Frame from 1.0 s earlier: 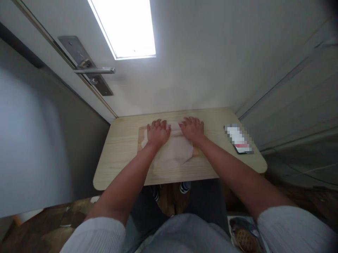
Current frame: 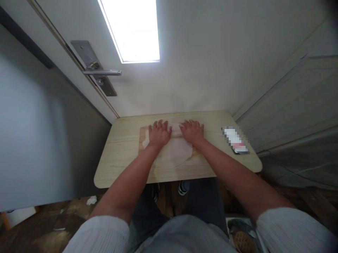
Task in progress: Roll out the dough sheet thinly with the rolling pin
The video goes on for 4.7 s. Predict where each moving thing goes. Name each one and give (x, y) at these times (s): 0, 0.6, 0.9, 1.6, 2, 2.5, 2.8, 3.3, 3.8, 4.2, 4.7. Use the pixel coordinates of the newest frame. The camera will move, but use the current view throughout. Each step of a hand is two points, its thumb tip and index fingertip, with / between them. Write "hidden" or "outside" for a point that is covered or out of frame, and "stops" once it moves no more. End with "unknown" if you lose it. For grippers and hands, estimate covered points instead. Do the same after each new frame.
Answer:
wooden rolling pin: (176, 131) (175, 128) (175, 128) (175, 128) (176, 130) (178, 139) (177, 138) (174, 128) (173, 127) (174, 129) (176, 140)
left hand: (171, 128)/(168, 122) (170, 124)/(167, 120) (170, 122)/(166, 122) (170, 119)/(166, 120) (171, 123)/(167, 120) (173, 136)/(166, 127) (172, 136)/(165, 127) (170, 124)/(165, 118) (169, 118)/(166, 117) (170, 122)/(166, 118) (172, 139)/(167, 130)
right hand: (181, 126)/(186, 122) (179, 122)/(184, 117) (179, 120)/(183, 117) (179, 117)/(182, 115) (180, 121)/(184, 118) (183, 133)/(187, 126) (182, 131)/(186, 125) (178, 122)/(182, 118) (176, 115)/(180, 117) (177, 119)/(182, 117) (181, 135)/(187, 127)

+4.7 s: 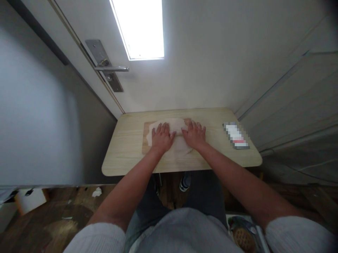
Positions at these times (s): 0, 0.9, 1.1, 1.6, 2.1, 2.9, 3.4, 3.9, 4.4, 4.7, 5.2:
wooden rolling pin: (178, 134) (166, 139) (166, 139) (167, 140) (167, 139) (167, 130) (165, 124) (165, 124) (166, 135) (161, 139) (157, 138)
left hand: (175, 132)/(170, 125) (160, 144)/(160, 137) (161, 144)/(160, 136) (163, 143)/(160, 136) (162, 143)/(160, 138) (161, 126)/(158, 121) (160, 120)/(158, 117) (159, 120)/(157, 116) (163, 135)/(161, 129) (156, 143)/(155, 137) (155, 138)/(149, 130)
right hand: (184, 129)/(189, 122) (172, 135)/(175, 130) (171, 136)/(174, 131) (171, 136)/(174, 132) (173, 133)/(175, 126) (170, 120)/(172, 115) (168, 113)/(172, 112) (168, 113)/(173, 113) (172, 127)/(176, 120) (168, 130)/(171, 123) (161, 128)/(164, 121)

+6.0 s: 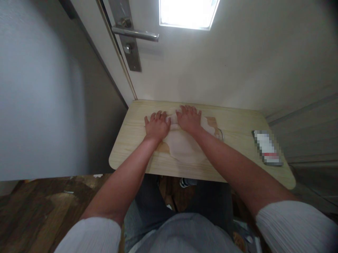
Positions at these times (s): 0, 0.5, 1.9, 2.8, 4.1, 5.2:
wooden rolling pin: (173, 122) (173, 118) (173, 134) (180, 141) (187, 130) (186, 117)
left hand: (169, 119)/(167, 113) (167, 115)/(168, 109) (169, 131)/(168, 123) (177, 145)/(176, 138) (183, 124)/(178, 117) (182, 104)/(176, 107)
right hand: (178, 111)/(181, 107) (174, 107)/(180, 104) (177, 127)/(182, 118) (190, 140)/(187, 137) (193, 124)/(199, 119) (191, 103)/(196, 107)

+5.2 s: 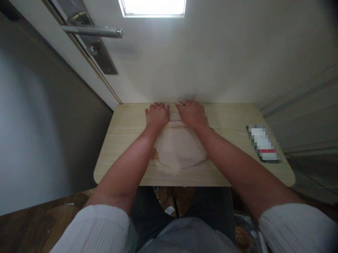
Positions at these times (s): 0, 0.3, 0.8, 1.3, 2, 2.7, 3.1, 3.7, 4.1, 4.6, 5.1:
wooden rolling pin: (175, 119) (175, 120) (176, 133) (181, 138) (179, 127) (178, 124) (178, 122) (179, 133) (190, 136) (195, 132) (193, 123)
left hand: (168, 106)/(164, 109) (168, 108)/(164, 110) (170, 127)/(166, 120) (174, 141)/(173, 129) (175, 122)/(173, 114) (174, 116)/(172, 110) (173, 114)/(172, 109) (175, 135)/(172, 123) (183, 139)/(180, 132) (193, 132)/(186, 120) (190, 118)/(185, 110)
right hand: (177, 104)/(185, 107) (177, 106)/(185, 107) (183, 126)/(189, 118) (188, 136)/(193, 126) (185, 120)/(192, 111) (184, 115)/(189, 108) (184, 113)/(188, 108) (188, 132)/(194, 121) (201, 134)/(203, 128) (205, 127)/(208, 119) (201, 114)/(204, 108)

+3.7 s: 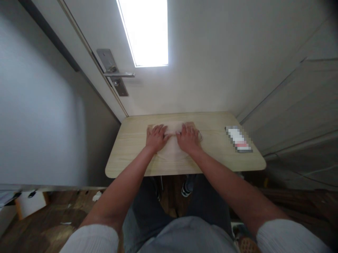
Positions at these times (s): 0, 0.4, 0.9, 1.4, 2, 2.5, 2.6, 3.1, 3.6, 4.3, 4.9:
wooden rolling pin: (172, 134) (180, 135) (184, 133) (183, 126) (182, 126) (185, 134) (186, 136) (186, 137) (182, 128) (183, 129) (183, 132)
left hand: (169, 134)/(167, 127) (175, 137)/(173, 132) (182, 131)/(177, 124) (180, 122)/(176, 117) (178, 122)/(176, 117) (181, 134)/(178, 127) (182, 138)/(179, 130) (182, 140)/(179, 131) (180, 124)/(177, 118) (180, 126)/(178, 120) (181, 132)/(177, 124)
right hand: (178, 132)/(183, 124) (188, 132)/(190, 129) (191, 128)/(193, 123) (188, 119)/(191, 116) (188, 120)/(190, 116) (191, 132)/(196, 125) (192, 136)/(197, 128) (191, 137)/(197, 128) (187, 121)/(191, 117) (187, 123)/(191, 118) (189, 129)/(194, 122)

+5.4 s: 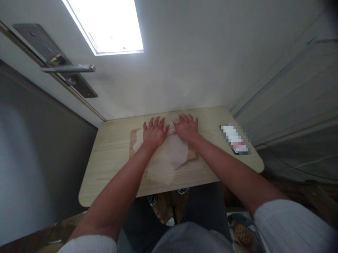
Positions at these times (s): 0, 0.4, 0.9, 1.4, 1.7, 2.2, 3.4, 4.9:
wooden rolling pin: (171, 130) (172, 132) (175, 145) (147, 161) (139, 165) (131, 161) (155, 149) (147, 138)
left hand: (168, 126)/(165, 118) (169, 130)/(166, 121) (169, 149)/(168, 142) (142, 172)/(140, 165) (136, 175)/(135, 166) (128, 170)/(126, 162) (149, 159)/(145, 152) (139, 135)/(137, 128)
right hand: (175, 121)/(179, 116) (176, 124)/(180, 118) (183, 147)/(186, 136) (150, 149)/(152, 139) (137, 149)/(139, 137) (126, 138)/(131, 129) (163, 140)/(165, 134) (149, 131)/(154, 121)

